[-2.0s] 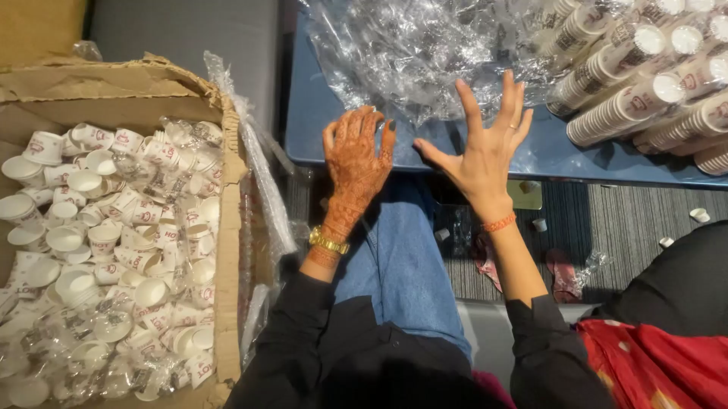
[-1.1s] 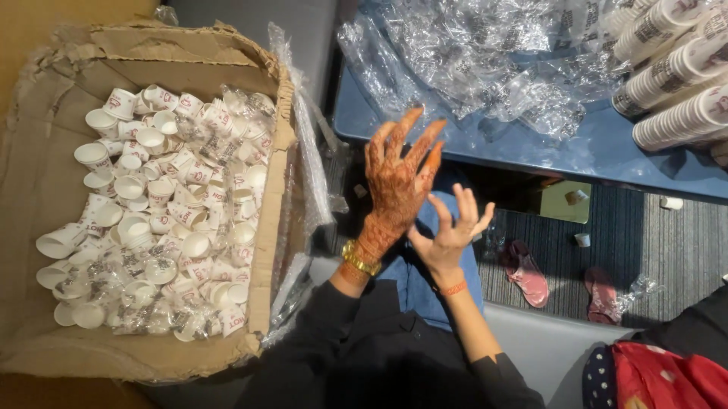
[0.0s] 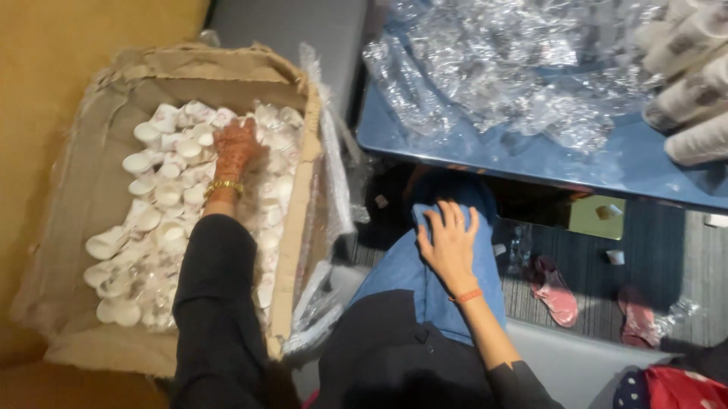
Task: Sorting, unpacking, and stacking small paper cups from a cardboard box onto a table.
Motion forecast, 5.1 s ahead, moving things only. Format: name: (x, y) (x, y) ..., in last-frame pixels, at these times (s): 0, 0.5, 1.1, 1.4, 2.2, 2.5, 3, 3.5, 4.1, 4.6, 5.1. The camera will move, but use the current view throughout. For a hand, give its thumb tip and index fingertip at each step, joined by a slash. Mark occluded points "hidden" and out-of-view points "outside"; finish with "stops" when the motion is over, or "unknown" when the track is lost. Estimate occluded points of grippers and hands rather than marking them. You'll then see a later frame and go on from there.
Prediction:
short stack of white paper cups: hidden (219, 115) (446, 165) (465, 144) (460, 121) (447, 130) stops
left hand: (266, 146)/(248, 117) (241, 118)/(221, 107) (444, 175)/(450, 136) (457, 147)/(454, 119) (473, 133)/(467, 98) (464, 153)/(451, 92) (254, 159)/(237, 142) (247, 192)/(218, 174) (271, 187)/(234, 163) (255, 200)/(228, 187) (244, 208)/(237, 197)
right hand: (422, 226)/(429, 212) (422, 230)/(429, 217) (444, 198)/(482, 157) (469, 177)/(498, 151) (458, 164)/(484, 146) (461, 167)/(487, 144) (415, 142)/(437, 108) (432, 167)/(441, 147) (405, 214)/(406, 208) (416, 220)/(416, 213) (421, 227)/(419, 222)

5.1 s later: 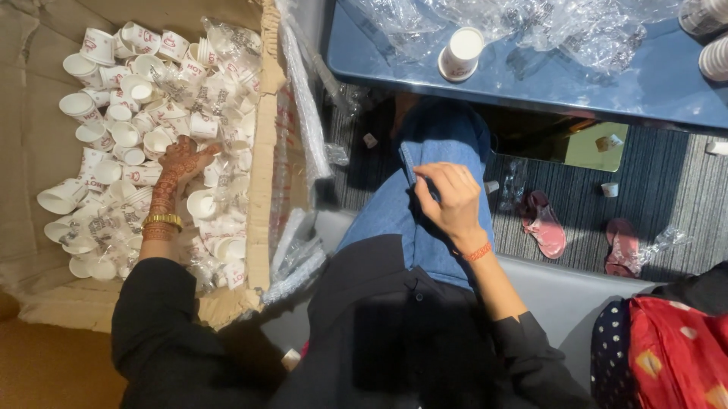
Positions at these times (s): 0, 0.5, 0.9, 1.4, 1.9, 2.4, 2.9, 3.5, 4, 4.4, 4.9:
bunch of white paper cups: hidden hidden hidden hidden (166, 171) (159, 132) (339, 196) (344, 184) (337, 161) (343, 164) (345, 179)
white paper cup with red print: hidden hidden hidden hidden hidden hidden (389, 160) (405, 158) (500, 61) (468, 46) (467, 41)
white paper cup with red print: hidden hidden hidden hidden hidden hidden hidden hidden (363, 132) (367, 137) (390, 144)
left hand: (219, 157)/(209, 145) (199, 166)/(194, 154) (193, 171)/(194, 161) (206, 177)/(189, 153) (189, 159)/(183, 141) (196, 178)/(206, 127) (364, 209)/(375, 174) (370, 203)/(380, 164) (347, 171)/(357, 138) (347, 175)/(359, 143) (364, 185)/(376, 154)
right hand: (421, 178)/(419, 171) (421, 177)/(419, 171) (419, 181)/(418, 176) (421, 185)/(419, 179) (422, 184)/(419, 179) (419, 175)/(420, 170) (382, 184)/(402, 140) (394, 183)/(419, 145) (485, 82)/(531, 45) (447, 73)/(480, 23) (386, 162)/(403, 126)

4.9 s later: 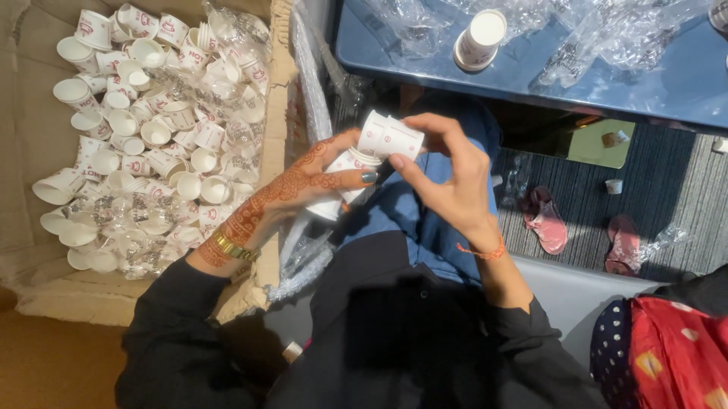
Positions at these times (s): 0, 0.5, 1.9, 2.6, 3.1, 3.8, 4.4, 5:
bunch of white paper cups: (350, 173) (353, 164) (347, 172) (369, 168) (371, 162) (370, 150) (370, 151) (377, 168)
white paper cup with red print: (398, 139) (486, 32) hidden hidden hidden hidden hidden hidden
white paper cup with red print: hidden hidden (353, 166) (387, 163) (387, 165) (561, 31) (485, 33) (483, 37)
white paper cup with red print: hidden hidden hidden hidden hidden (397, 123) (396, 122) (420, 147)
left hand: (370, 180)/(383, 148) (366, 177)/(375, 140) (363, 148)/(375, 131) (383, 134)/(413, 118) (375, 121)/(396, 109) (366, 114)/(387, 127) (366, 111)/(391, 129) (387, 144)/(407, 136)
right hand: (395, 157)/(413, 120) (473, 47)/(496, 3) (420, 143)/(445, 99) (404, 188)/(414, 139) (385, 186)/(396, 146) (589, 32)/(578, 11) (461, 78)/outside (414, 161)/(434, 119)

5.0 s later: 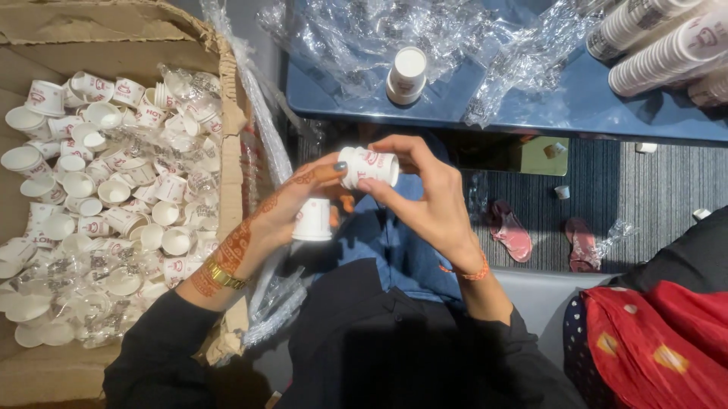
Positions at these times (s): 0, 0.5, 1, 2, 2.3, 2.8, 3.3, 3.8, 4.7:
bunch of white paper cups: (337, 193) (334, 181) (331, 183) (324, 189) (318, 193) (318, 180) (323, 185) (314, 212) (333, 173)
white paper cup with red print: (372, 169) (430, 55) (408, 63) (408, 63) (408, 63) (408, 63) hidden hidden hidden
white paper cup with red print: hidden (359, 154) (356, 156) (364, 154) (360, 157) (402, 121) (394, 65) (392, 59) (392, 59)
white paper cup with red print: hidden hidden hidden hidden hidden (344, 149) (350, 152) (355, 163) (426, 61)
left hand: (342, 170)/(362, 160) (332, 152)/(351, 155) (330, 155)/(351, 153) (331, 153)/(347, 147) (340, 162)/(356, 151) (327, 147)/(347, 151) (333, 148)/(356, 156) (342, 163)/(359, 160) (325, 150)/(340, 150)
right hand: (365, 183)/(379, 143) (414, 68)/(448, 19) (385, 113)/(406, 66) (364, 168)/(376, 124) (363, 168)/(373, 130) (417, 128)/(427, 96) (402, 74)/(405, 41) (348, 179)/(360, 135) (401, 74)/(447, 37)

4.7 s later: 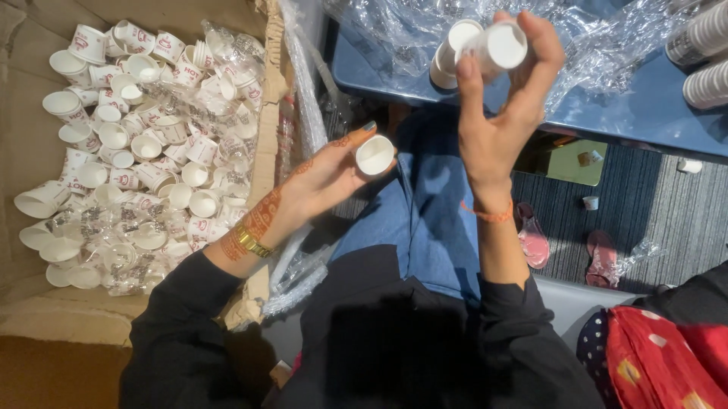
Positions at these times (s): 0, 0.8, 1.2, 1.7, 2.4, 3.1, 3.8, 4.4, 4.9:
bunch of white paper cups: (374, 156) (378, 144) (394, 135) (504, 24) (492, 40) (502, 47) (502, 47) hidden hidden
white paper cup with red print: (496, 50) (474, 46) (474, 46) hidden hidden hidden hidden hidden hidden
white paper cup with red print: hidden (395, 159) (436, 162) (436, 174) (446, 167) (457, 174) (547, 129) (502, 61) (503, 52)
left hand: (364, 133)/(379, 135) (377, 139)/(392, 140) (394, 132)/(406, 139) (506, 59)/outside (488, 80)/(482, 25) (467, 75)/outside (343, 261)/(306, 192) (358, 261)/(318, 227) (338, 256)/(321, 231)
right hand: (465, 62)/(524, 28) (375, 177)/(397, 135) (422, 182)/(449, 152) (424, 184)/(440, 164) (439, 172)/(455, 161) (472, 172)/(465, 158) (532, 137)/(569, 70) (465, 60)/(515, 26) (440, 91)/(501, 57)

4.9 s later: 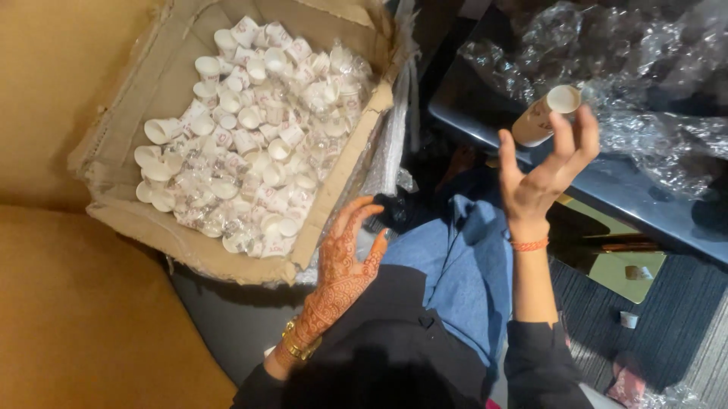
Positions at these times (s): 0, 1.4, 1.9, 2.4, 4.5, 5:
left hand: (383, 233)/(378, 207) (349, 210)/(256, 206) (397, 230)/(356, 183) (395, 250)/(350, 199) unknown
right hand: (503, 135)/(558, 115) (468, 198)/(490, 186) (476, 197)/(495, 186) (480, 198)/(494, 189) (475, 201)/(483, 195) (467, 195)/(474, 189)

